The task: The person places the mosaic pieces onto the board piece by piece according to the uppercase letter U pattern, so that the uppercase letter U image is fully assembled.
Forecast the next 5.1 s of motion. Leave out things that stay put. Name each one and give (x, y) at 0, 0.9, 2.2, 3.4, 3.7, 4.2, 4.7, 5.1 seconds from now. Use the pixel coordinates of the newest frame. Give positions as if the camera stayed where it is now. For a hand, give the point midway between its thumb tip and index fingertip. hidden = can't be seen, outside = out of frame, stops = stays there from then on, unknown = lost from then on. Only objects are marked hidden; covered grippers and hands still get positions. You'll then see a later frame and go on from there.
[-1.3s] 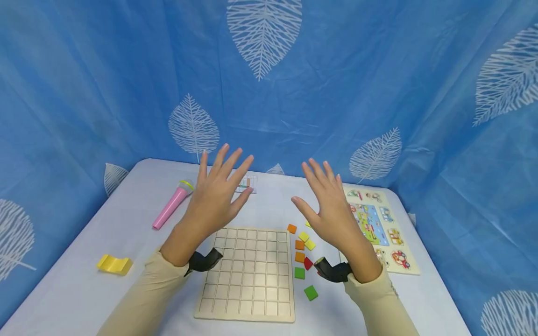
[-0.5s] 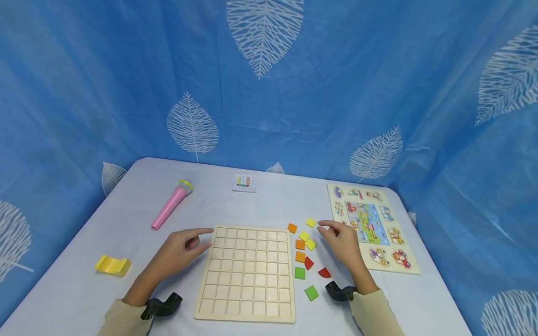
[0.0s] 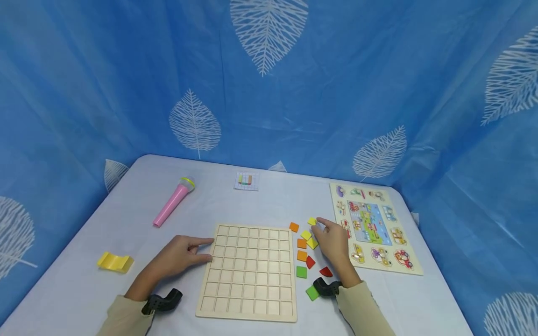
yellow square tile: (312, 221) (312, 221) (268, 230) (231, 240) stops
right hand: (317, 224) (316, 224) (271, 232) (233, 242) (233, 242) (233, 241) (241, 241) (277, 244)

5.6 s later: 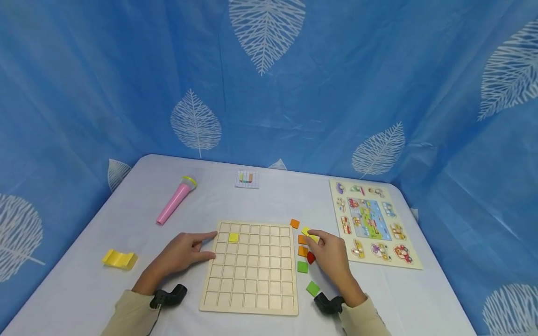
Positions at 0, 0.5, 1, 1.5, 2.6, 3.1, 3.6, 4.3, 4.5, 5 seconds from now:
yellow square tile: (314, 238) (313, 239) (313, 239) (313, 239) (285, 235) (256, 243) (239, 247) (233, 248) stops
right hand: (308, 238) (318, 242) (316, 244) (317, 243) (289, 238) (260, 245) (242, 249) (236, 249) stops

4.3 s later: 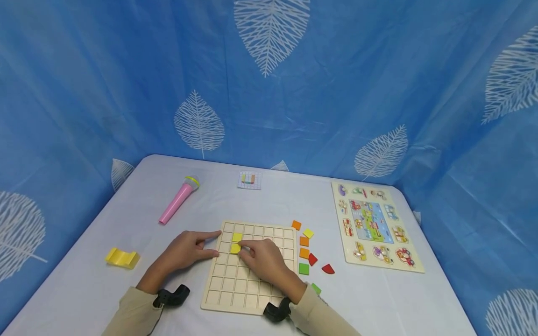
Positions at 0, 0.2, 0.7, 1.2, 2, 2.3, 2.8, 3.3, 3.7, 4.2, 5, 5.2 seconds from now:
right hand: (238, 249) (238, 249) (237, 249) (238, 249) (238, 249) (248, 243) (291, 233) (313, 236) stops

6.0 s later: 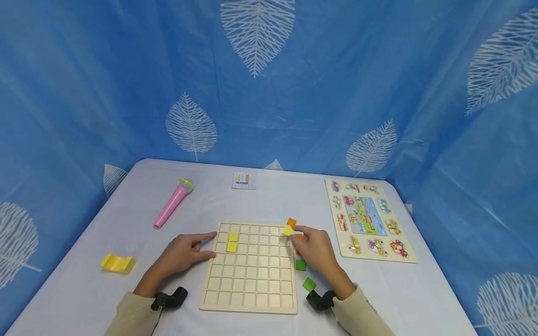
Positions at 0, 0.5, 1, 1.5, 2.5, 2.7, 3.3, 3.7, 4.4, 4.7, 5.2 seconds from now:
yellow square tile: (288, 231) (252, 247) (230, 257) stops
right hand: (292, 234) (256, 249) (232, 258) (231, 259) (234, 261) (242, 262) (290, 255) (314, 261) stops

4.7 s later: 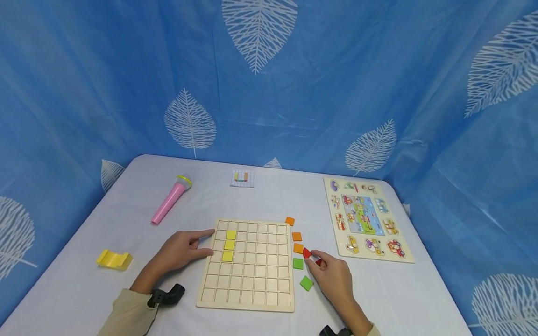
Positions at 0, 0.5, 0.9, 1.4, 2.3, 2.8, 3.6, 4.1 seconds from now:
red quarter-circle tile: (306, 253) (307, 253) (292, 259) (259, 274) (224, 272) (226, 267) stops
right hand: (310, 258) (310, 257) (295, 264) (261, 279) (225, 275) (226, 269) stops

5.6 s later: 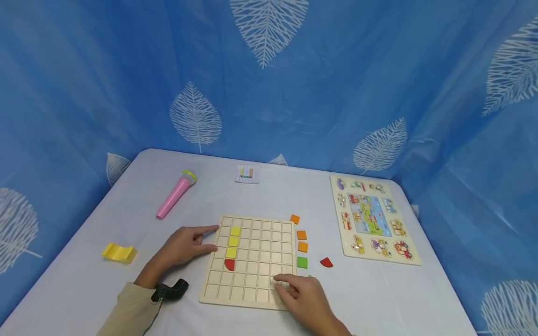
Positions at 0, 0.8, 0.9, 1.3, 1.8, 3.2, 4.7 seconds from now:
green square tile: (311, 282) (311, 282) (311, 282) (311, 281) (310, 280) (270, 276) (240, 265)
right hand: (275, 285) (318, 288) (316, 288) (316, 288) (315, 287) (274, 280) (242, 268)

